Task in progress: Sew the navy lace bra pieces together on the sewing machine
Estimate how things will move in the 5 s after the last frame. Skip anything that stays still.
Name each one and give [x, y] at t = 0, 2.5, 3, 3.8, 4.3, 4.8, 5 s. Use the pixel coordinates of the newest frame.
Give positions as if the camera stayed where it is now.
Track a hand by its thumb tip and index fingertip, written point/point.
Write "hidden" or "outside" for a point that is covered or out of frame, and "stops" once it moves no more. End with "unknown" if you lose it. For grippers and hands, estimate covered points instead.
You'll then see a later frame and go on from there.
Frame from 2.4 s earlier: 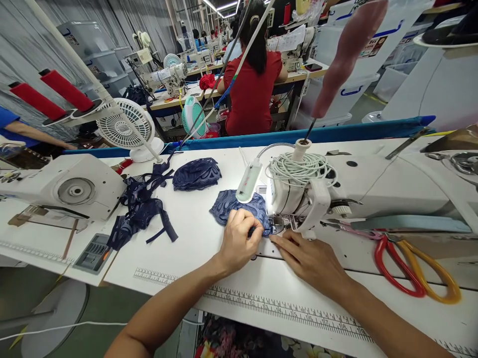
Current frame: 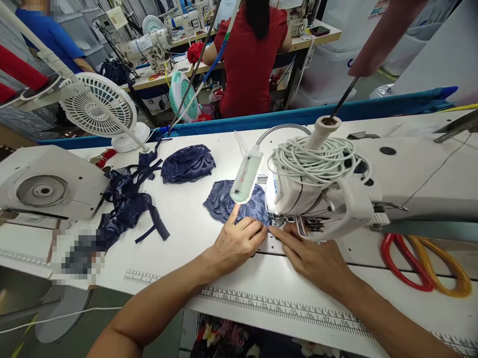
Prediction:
navy lace bra cup piece: [235, 204] [233, 199] stops
left hand: [259, 232]/[267, 229] [257, 222]/[268, 221] [255, 219]/[266, 219] [250, 219]/[267, 218] [246, 220]/[266, 215] [247, 223]/[266, 222] [246, 224]/[266, 223]

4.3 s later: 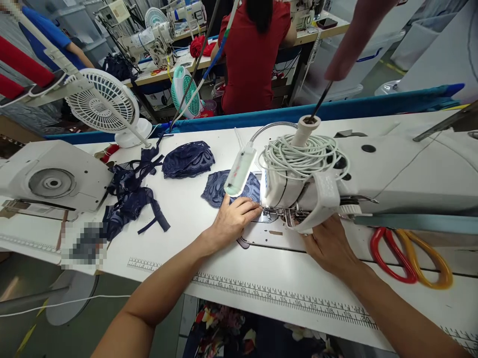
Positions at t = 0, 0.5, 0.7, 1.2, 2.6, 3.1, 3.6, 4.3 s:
navy lace bra cup piece: [229, 189] [230, 191] [231, 191] [229, 192] [223, 201] [217, 227] [223, 236] [172, 319]
left hand: [242, 214]/[261, 210] [243, 217]/[261, 216] [242, 218]/[261, 218] [243, 216]/[262, 213] [252, 210]/[255, 212] [232, 242]/[233, 245] [230, 245]/[233, 246] [162, 277]/[164, 283]
right hand: [304, 224]/[292, 221] [304, 223]/[293, 219] [305, 223]/[293, 220] [302, 226]/[294, 228] [285, 227]/[281, 225] [256, 245]/[236, 235] [236, 250]/[238, 252] [193, 184]/[190, 180]

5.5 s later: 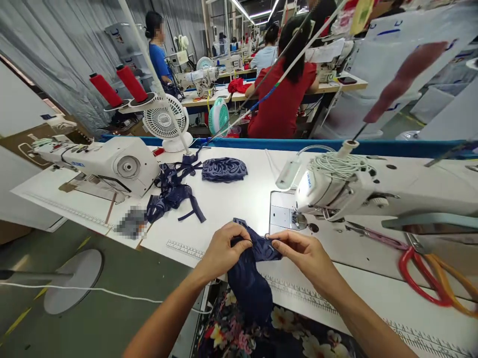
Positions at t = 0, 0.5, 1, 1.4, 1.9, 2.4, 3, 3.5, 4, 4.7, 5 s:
navy lace bra cup piece: [250, 286] [269, 286] [270, 287] [250, 283] [232, 268] [270, 268] [272, 261] [272, 258] [272, 250] stops
navy lace bra cup piece: [260, 246] [239, 226] [238, 226] [239, 225] hidden hidden hidden hidden hidden hidden hidden
left hand: [252, 243]/[253, 247] [269, 243]/[268, 247] [270, 242]/[268, 247] [251, 243]/[253, 242] [253, 221]/[256, 225] [292, 230]/[293, 232] [288, 224]/[289, 227] [289, 221]/[288, 224] [287, 217]/[288, 219] stops
right hand: [271, 240]/[268, 240] [275, 246]/[271, 244] [273, 245]/[269, 244] [261, 247]/[258, 250] [261, 249]/[272, 266] [297, 228]/[294, 235] [308, 238]/[297, 240] [310, 241]/[290, 239] [304, 242]/[297, 233] [305, 238]/[299, 228] [317, 231]/[313, 230]

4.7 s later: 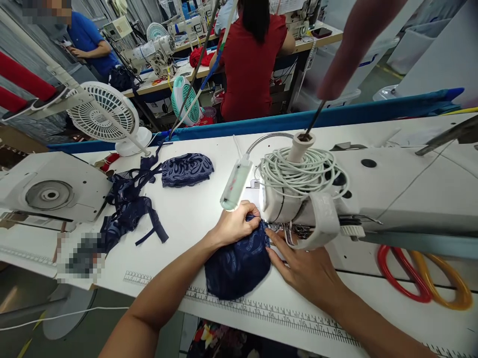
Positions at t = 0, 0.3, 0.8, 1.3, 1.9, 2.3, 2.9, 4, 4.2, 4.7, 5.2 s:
navy lace bra cup piece: [239, 262] [239, 262] [239, 262] [237, 265] [239, 262] [240, 260] [239, 264] [245, 326] [245, 329] [246, 323] [245, 325]
small pink thread snips: [356, 231] [356, 231] [356, 231] [356, 231] [356, 231] [356, 231] [356, 231] [356, 231] [340, 227] [284, 279] [277, 274]
left hand: [256, 219]/[258, 220] [256, 218]/[258, 219] [257, 219]/[258, 221] [257, 223]/[258, 224] [255, 218]/[257, 220] [257, 218]/[258, 218] [255, 219]/[255, 221] [259, 264]/[257, 269] [259, 262]/[256, 266] [257, 256]/[256, 260] [257, 255]/[258, 263]
right hand: [275, 246]/[268, 233] [284, 240]/[281, 237] [311, 235]/[299, 238] [283, 242]/[270, 236] [281, 244]/[266, 231] [302, 234]/[292, 235] [288, 233]/[280, 235] [316, 252]/[307, 251] [360, 233]/[356, 242] [272, 284]/[293, 299] [265, 274]/[284, 290]

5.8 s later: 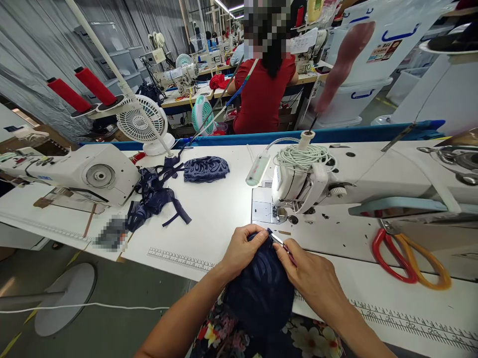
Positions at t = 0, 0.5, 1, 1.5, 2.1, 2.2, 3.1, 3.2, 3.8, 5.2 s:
navy lace bra cup piece: [260, 284] [260, 285] [266, 287] [269, 292] [271, 291] [271, 292] [274, 293] [274, 293] stops
small pink thread snips: [284, 246] [286, 247] [297, 246] [298, 249] [297, 260] [296, 261] [291, 254] stops
left hand: [271, 230]/[269, 240] [271, 231]/[270, 242] [272, 239]/[274, 237] [271, 245]/[277, 246] [274, 240]/[274, 247] [275, 240]/[274, 248] [278, 242]/[275, 249] [279, 242]/[275, 250] [278, 243]/[276, 251] [278, 247]/[278, 254]
right hand: [279, 246]/[285, 257] [279, 247]/[291, 261] [281, 242]/[283, 250] [284, 251]/[287, 257] [297, 263]/[295, 259] [294, 264]/[297, 261] [289, 258]/[300, 266] [290, 258]/[302, 269] [289, 257]/[299, 266] [289, 260]/[300, 264]

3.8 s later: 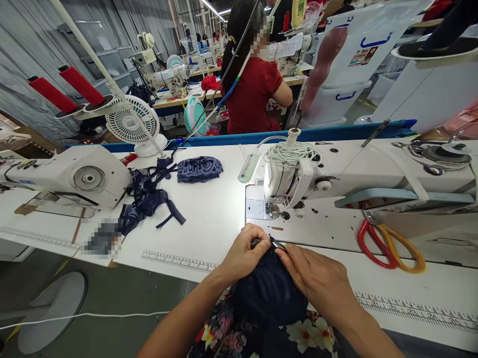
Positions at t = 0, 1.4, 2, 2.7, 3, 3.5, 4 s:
navy lace bra cup piece: [270, 286] [271, 286] [272, 286] [272, 286] [272, 286] [274, 285] [283, 294]
small pink thread snips: [282, 247] [283, 248] [284, 247] [284, 248] [284, 249] [294, 248] [301, 255]
left hand: [271, 238]/[269, 246] [271, 242]/[271, 249] [272, 239]/[271, 247] [270, 242]/[271, 249] [271, 242]/[272, 250] [270, 238]/[270, 247] [279, 246]/[274, 255]

